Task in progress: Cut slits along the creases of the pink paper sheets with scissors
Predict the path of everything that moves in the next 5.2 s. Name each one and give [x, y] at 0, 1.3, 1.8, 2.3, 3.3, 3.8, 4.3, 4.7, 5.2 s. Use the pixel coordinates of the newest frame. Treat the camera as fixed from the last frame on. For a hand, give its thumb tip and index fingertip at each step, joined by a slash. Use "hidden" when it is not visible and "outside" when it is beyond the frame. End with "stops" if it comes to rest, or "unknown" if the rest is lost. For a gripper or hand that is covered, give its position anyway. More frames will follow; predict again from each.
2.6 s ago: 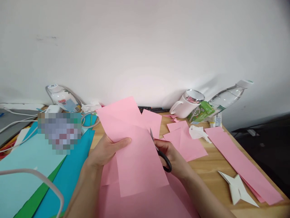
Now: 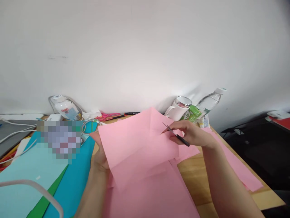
creased pink paper sheet: [140, 147] [116, 125] [120, 127] [115, 124] [114, 133] [144, 148] [144, 128] [148, 124] [129, 103]
black-handled scissors: [176, 135] [155, 153] [159, 154] [159, 155] [163, 149] [166, 145] [183, 135] [183, 133] [170, 145]
right hand: [171, 139]/[163, 136] [153, 164]/[143, 155] [156, 165]/[146, 154] [157, 165]/[148, 155] [164, 155]/[160, 152] [160, 146]/[164, 143] [169, 135]/[177, 136] [169, 135]/[176, 133] [164, 149]/[161, 141]

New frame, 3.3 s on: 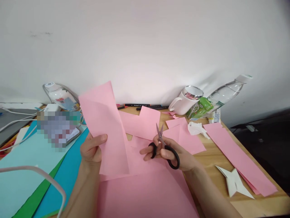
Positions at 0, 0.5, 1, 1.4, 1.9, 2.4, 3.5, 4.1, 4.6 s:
creased pink paper sheet: [106, 127] [141, 145] [143, 121] [147, 117] [125, 92] [130, 90] [137, 91] [138, 92] [139, 93]
black-handled scissors: [162, 147] [167, 142] [187, 131] [187, 129] [171, 143] [154, 153] stops
left hand: [108, 134]/[107, 121] [130, 149]/[132, 135] [124, 134]/[127, 130] [128, 138]/[129, 126] [120, 125]/[115, 111] [125, 127]/[123, 117] [129, 129]/[128, 122] stops
right hand: [163, 155]/[159, 150] [159, 143]/[164, 139] [171, 131]/[180, 132] [170, 130]/[179, 128] [163, 147]/[161, 137] [145, 162]/[142, 149] [146, 160]/[143, 146] stops

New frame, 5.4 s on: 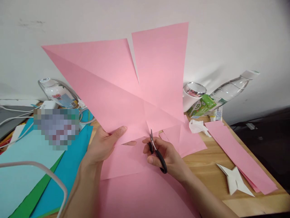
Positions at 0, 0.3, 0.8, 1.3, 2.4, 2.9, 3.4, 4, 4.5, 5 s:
creased pink paper sheet: [140, 88] [141, 88] [140, 90] [141, 90] [140, 90] [140, 90] [141, 89] [141, 91] [141, 91] [145, 93]
right hand: [146, 159]/[144, 145] [145, 159]/[144, 145] [145, 160]/[144, 145] [146, 159]/[144, 145] [146, 157]/[145, 148] [145, 157]/[145, 147] [145, 156]/[145, 147] [145, 156]/[145, 149] [145, 156]/[146, 150] [145, 156]/[145, 147]

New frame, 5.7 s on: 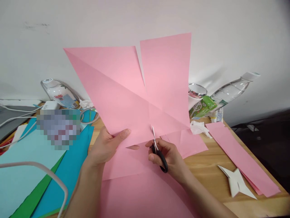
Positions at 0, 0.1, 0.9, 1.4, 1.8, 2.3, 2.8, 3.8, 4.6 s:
creased pink paper sheet: [146, 94] [146, 94] [147, 96] [151, 98] [151, 99] [153, 102] [152, 102] [152, 103] [133, 109]
left hand: [132, 131]/[135, 126] [131, 131]/[135, 126] [132, 132]/[136, 127] [135, 134]/[138, 126] [135, 134]/[138, 126] [136, 135]/[139, 125] [136, 135]/[138, 124] [136, 135]/[139, 124] [127, 130]/[127, 121]
right hand: [147, 157]/[147, 150] [147, 156]/[148, 150] [146, 157]/[149, 151] [147, 157]/[155, 155] [146, 158]/[155, 154] [147, 159]/[154, 156] [146, 158]/[156, 155] [147, 155]/[156, 156] [145, 156]/[153, 155]

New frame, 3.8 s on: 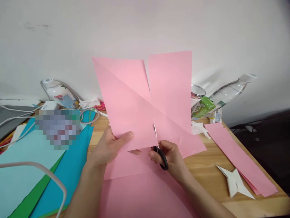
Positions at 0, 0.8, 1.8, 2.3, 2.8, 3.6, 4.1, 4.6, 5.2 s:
creased pink paper sheet: [151, 103] [133, 109] [126, 116] [122, 123] [146, 125] [129, 98] [140, 104] [144, 107] [149, 108]
black-handled scissors: [159, 148] [155, 149] [154, 148] [192, 133] [192, 129] [160, 155] [160, 150] [161, 151] [162, 149]
left hand: [135, 135]/[139, 124] [127, 130]/[127, 121] [126, 128]/[126, 119] [123, 136]/[121, 122] [128, 135]/[131, 128] [116, 119]/[113, 108] [124, 124]/[118, 109] [126, 126]/[120, 111] [129, 128]/[125, 113]
right hand: [146, 155]/[155, 157] [144, 156]/[152, 155] [146, 155]/[148, 142] [187, 142]/[185, 134] [172, 132]/[181, 128] [154, 169]/[148, 152] [150, 161]/[150, 155] [152, 164]/[150, 156] [149, 160]/[149, 156]

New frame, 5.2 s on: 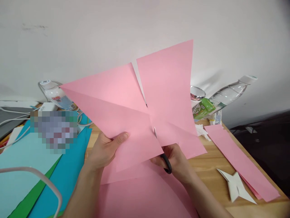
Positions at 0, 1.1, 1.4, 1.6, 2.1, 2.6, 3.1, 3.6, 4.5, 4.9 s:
creased pink paper sheet: [148, 111] [148, 111] [148, 111] [148, 111] [150, 113] [151, 113] [151, 114] [151, 114] [134, 125] [137, 128]
left hand: [128, 132]/[124, 116] [127, 133]/[129, 122] [128, 133]/[129, 121] [127, 132]/[129, 121] [130, 134]/[131, 121] [130, 134]/[129, 117] [131, 133]/[132, 120] [132, 133]/[133, 121] [134, 134]/[135, 123] [134, 134]/[132, 120]
right hand: [148, 165]/[149, 160] [148, 161]/[147, 160] [148, 162]/[155, 165] [149, 162]/[156, 165] [149, 161]/[148, 153] [149, 161]/[149, 144] [149, 159]/[148, 151] [152, 160]/[155, 159] [151, 158]/[152, 141] [153, 156]/[154, 144]

